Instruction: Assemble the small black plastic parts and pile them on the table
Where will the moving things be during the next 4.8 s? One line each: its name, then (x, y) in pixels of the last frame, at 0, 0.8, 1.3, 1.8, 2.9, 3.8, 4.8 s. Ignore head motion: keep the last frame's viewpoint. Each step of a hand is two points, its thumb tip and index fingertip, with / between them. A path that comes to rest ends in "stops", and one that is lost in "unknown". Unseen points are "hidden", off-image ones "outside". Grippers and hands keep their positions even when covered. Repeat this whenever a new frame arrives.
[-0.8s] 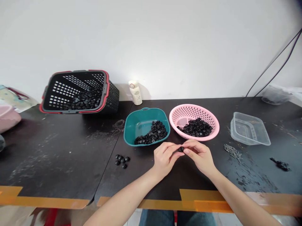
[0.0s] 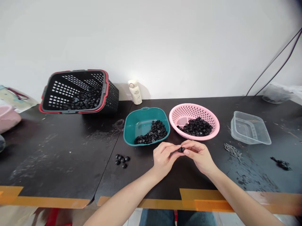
black plastic wheel assembly: (182, 149) (181, 149) (181, 148) (181, 148) (181, 148) (181, 149) (186, 160)
left hand: (182, 153)/(180, 147) (182, 153)/(180, 147) (180, 153)/(182, 143) (182, 152)/(182, 143) (180, 151)/(183, 144) (184, 154)/(185, 144) (190, 164)/(187, 163)
right hand: (184, 153)/(183, 147) (185, 152)/(185, 148) (185, 151)/(185, 147) (185, 150)/(184, 146) (185, 149)/(184, 147) (184, 151)/(194, 150) (175, 170)/(188, 161)

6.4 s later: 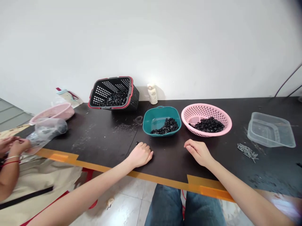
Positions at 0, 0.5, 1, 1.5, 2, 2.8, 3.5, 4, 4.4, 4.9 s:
small black plastic part: hidden hidden (156, 127) hidden hidden hidden hidden hidden (193, 144) (186, 138)
thin metal pin: hidden hidden hidden hidden hidden hidden hidden hidden (228, 139) (190, 135)
left hand: (153, 153)/(148, 156) (149, 128)/(148, 126) (156, 127)/(157, 125) (197, 152)/(196, 153) (195, 146)/(192, 146) (196, 146)/(192, 146) (195, 145)/(192, 146) (195, 145)/(192, 145) (197, 147)/(193, 145) (188, 140)/(186, 136)
right hand: (187, 146)/(186, 149) (188, 142)/(186, 146) (187, 141)/(187, 143) (238, 145)/(239, 146) (236, 145)/(240, 146) (237, 145)/(241, 145) (240, 145)/(241, 148) (243, 144)/(241, 146) (227, 141)/(226, 140) (192, 136)/(193, 135)

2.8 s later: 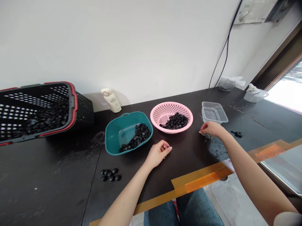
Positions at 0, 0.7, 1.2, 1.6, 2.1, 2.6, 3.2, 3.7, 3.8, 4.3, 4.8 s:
small black plastic part: hidden hidden hidden (169, 147) (161, 144) (162, 144) (162, 144) (163, 143) (162, 142) (165, 142) hidden
thin metal pin: hidden hidden hidden (194, 131) (164, 141) (163, 142) (163, 142) (164, 141) (164, 141) (167, 143) hidden
left hand: (172, 148)/(169, 149) (172, 148)/(169, 149) (171, 147)/(169, 148) (173, 149)/(169, 147) (163, 145)/(161, 143) (164, 145)/(163, 143) (165, 146)/(163, 143) (165, 145)/(163, 142) (164, 144)/(163, 141) (166, 145)/(167, 142) (179, 150)/(177, 146)
right hand: (200, 133)/(202, 132) (202, 132)/(203, 134) (203, 131)/(203, 132) (195, 134)/(193, 133) (167, 140)/(167, 139) (166, 142)/(171, 139) (165, 142)/(172, 141) (165, 142)/(168, 139) (166, 140)/(167, 137) (160, 127)/(161, 127) (167, 115)/(168, 112)

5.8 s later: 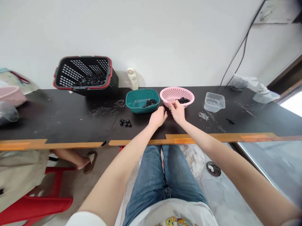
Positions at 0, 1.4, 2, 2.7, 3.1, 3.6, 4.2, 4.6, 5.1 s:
right hand: (168, 103)/(169, 106) (166, 108)/(163, 109) stops

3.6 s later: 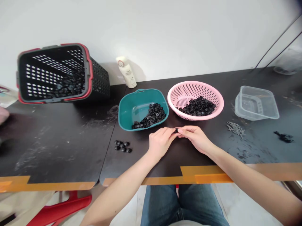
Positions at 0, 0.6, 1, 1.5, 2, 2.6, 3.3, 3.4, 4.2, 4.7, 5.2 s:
small black plastic part: (176, 131) (178, 130) (178, 132) (179, 133) (179, 132) (178, 133) (178, 133) (179, 133) (180, 134) (179, 132) (182, 136)
small black plastic part: (177, 130) (179, 130) (180, 132) (181, 133) (180, 132) (180, 133) (180, 132) (181, 133) (182, 134) (181, 132) (184, 136)
left hand: (177, 133)/(174, 131) (179, 134)/(177, 126) (178, 135)/(179, 128) (180, 136)/(179, 130) (179, 136)/(179, 129) (180, 137)/(181, 130) (179, 137)/(181, 129) (179, 137)/(181, 129) (181, 138)/(183, 130) (180, 136)/(182, 128) (181, 140)/(183, 132)
right hand: (180, 131)/(177, 129) (182, 130)/(177, 130) (182, 133)/(180, 128) (184, 134)/(180, 130) (184, 132)/(180, 129) (184, 135)/(181, 132) (183, 135)/(181, 131) (183, 135)/(181, 131) (185, 135)/(187, 134) (184, 134)/(183, 132) (185, 137)/(187, 136)

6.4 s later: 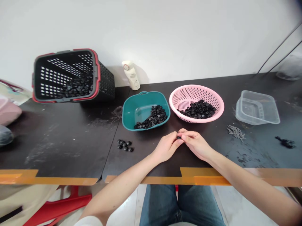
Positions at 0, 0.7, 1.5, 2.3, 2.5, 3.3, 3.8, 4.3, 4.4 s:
small black plastic part: (178, 137) (180, 146) hidden hidden hidden hidden hidden hidden hidden
small black plastic part: (180, 137) (182, 145) hidden hidden hidden hidden hidden hidden hidden
left hand: (182, 140)/(180, 144) (187, 149)/(180, 151) (181, 143)/(178, 144) (127, 148)/(122, 151) (114, 129)/(112, 131) (148, 118)/(146, 117) (188, 141)/(183, 143) (183, 134)/(177, 135) (183, 136)/(179, 134)
right hand: (182, 137)/(179, 136) (178, 156)/(179, 139) (182, 145)/(182, 135) (180, 144)/(179, 138) (180, 143)/(179, 138) (182, 141)/(182, 140) (235, 132)/(234, 130) (233, 130)/(232, 131) (233, 128)/(233, 129)

